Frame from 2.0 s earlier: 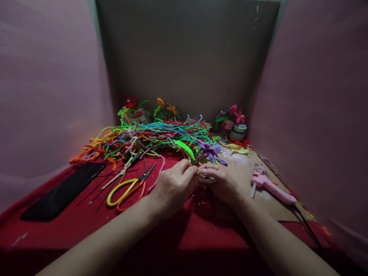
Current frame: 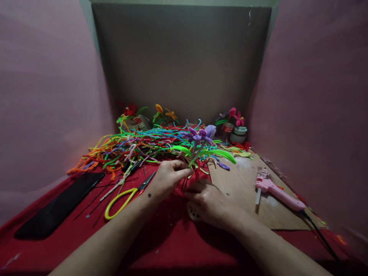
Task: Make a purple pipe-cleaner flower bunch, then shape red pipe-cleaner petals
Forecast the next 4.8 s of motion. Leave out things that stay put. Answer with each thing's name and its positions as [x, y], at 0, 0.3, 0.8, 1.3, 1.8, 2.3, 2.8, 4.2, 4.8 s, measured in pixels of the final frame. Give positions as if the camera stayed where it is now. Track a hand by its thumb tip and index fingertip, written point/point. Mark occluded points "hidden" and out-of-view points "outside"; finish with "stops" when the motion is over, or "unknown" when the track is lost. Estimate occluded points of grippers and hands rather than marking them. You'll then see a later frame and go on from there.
purple pipe-cleaner flower bunch with green leaves: [198, 147] [195, 142] [202, 152] [203, 150] [209, 154] [208, 148] [189, 156] [187, 155] [183, 147]
left hand: [194, 171]/[191, 176] [194, 170]/[190, 174] [191, 175]/[193, 179] [200, 179]/[196, 184] [197, 180]/[196, 183] [190, 169]/[190, 162] unknown
right hand: [189, 203]/[184, 200] [196, 190]/[189, 188] [199, 174]/[199, 172] [204, 176]/[198, 177] [197, 176]/[195, 176] [202, 169]/[197, 176] [193, 180]/[191, 182] [196, 173]/[200, 183] [199, 172]/[198, 170]

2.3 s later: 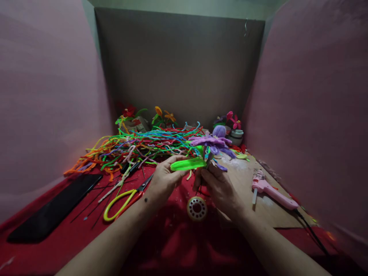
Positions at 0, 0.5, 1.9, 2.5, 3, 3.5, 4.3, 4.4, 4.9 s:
purple pipe-cleaner flower bunch with green leaves: [207, 150] [190, 158] [188, 157] [183, 149] [197, 157] [199, 159] [197, 157] [197, 157] [202, 158]
right hand: [202, 170]/[197, 176] [193, 180]/[191, 183] [197, 173]/[200, 183] [199, 173]/[198, 171] [208, 163]/[208, 171] [205, 168]/[205, 165] [202, 165]/[202, 166] [203, 165]/[202, 165] [202, 169]/[211, 170]

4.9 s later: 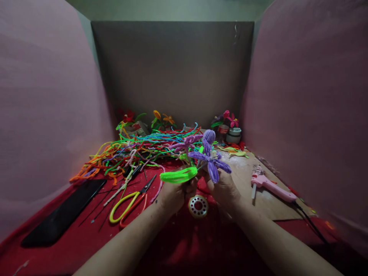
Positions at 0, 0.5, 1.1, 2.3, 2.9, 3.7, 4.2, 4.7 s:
purple pipe-cleaner flower bunch with green leaves: [199, 157] [197, 156] [194, 154] [214, 143] [199, 150] [200, 147] [191, 135] [176, 153]
left hand: [197, 173]/[191, 180] [194, 170]/[193, 175] [200, 174]/[201, 169] [185, 164]/[184, 161] [190, 165]/[189, 165] [180, 160]/[178, 157] [187, 162]/[187, 163] unknown
right hand: [199, 167]/[208, 168] [202, 167]/[201, 174] [197, 168]/[199, 167] [208, 160]/[204, 162] [196, 169]/[193, 175] [202, 162]/[201, 170] [196, 153]/[197, 157] [188, 166]/[186, 174]

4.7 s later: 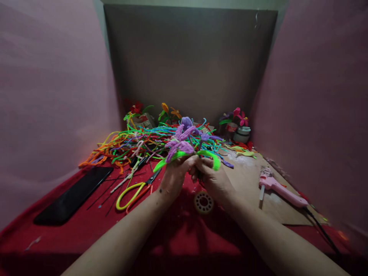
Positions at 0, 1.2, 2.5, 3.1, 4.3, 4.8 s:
purple pipe-cleaner flower bunch with green leaves: [185, 146] [197, 153] [200, 151] [198, 147] [200, 143] [199, 143]
right hand: [197, 161]/[194, 168] [201, 159]/[203, 162] [203, 156]/[202, 154] [198, 158]/[200, 158] [205, 155]/[205, 154] [207, 155]/[206, 154]

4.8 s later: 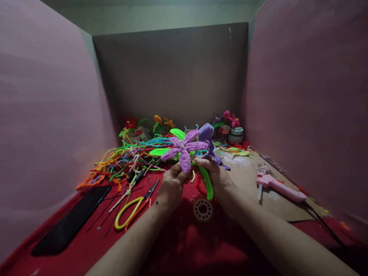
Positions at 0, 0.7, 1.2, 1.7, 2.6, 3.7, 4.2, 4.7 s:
purple pipe-cleaner flower bunch with green leaves: [190, 151] [191, 151] [179, 146] [180, 146] [180, 144] [187, 150] [187, 152] [192, 152]
left hand: [191, 169]/[189, 175] [193, 169]/[192, 175] [185, 163]/[185, 164] [187, 165]/[187, 163] [191, 169]/[192, 172] [186, 170]/[187, 172] stops
right hand: [198, 162]/[198, 161] [198, 161]/[196, 163] [190, 174]/[187, 169] [184, 176]/[184, 181] [184, 176]/[188, 183] [206, 146]/[203, 144] [204, 155]/[202, 152] [206, 153]/[205, 153]

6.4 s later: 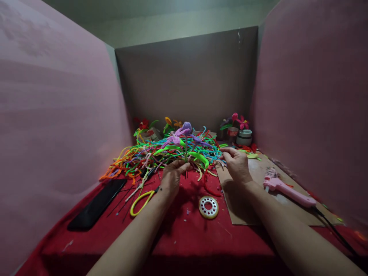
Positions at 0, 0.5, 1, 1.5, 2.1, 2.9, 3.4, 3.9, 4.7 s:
purple pipe-cleaner flower bunch with green leaves: [183, 144] [191, 150] [196, 157] [192, 154] [184, 145] [188, 151] [194, 157] [195, 156] [182, 146]
right hand: [224, 152]/[219, 150] [221, 140]/[215, 134] [200, 144]/[205, 157] [198, 133]/[204, 150] [216, 151]/[213, 156] [223, 149]/[223, 152] [203, 146]/[207, 154] [216, 138]/[215, 145] [228, 131]/[226, 138]

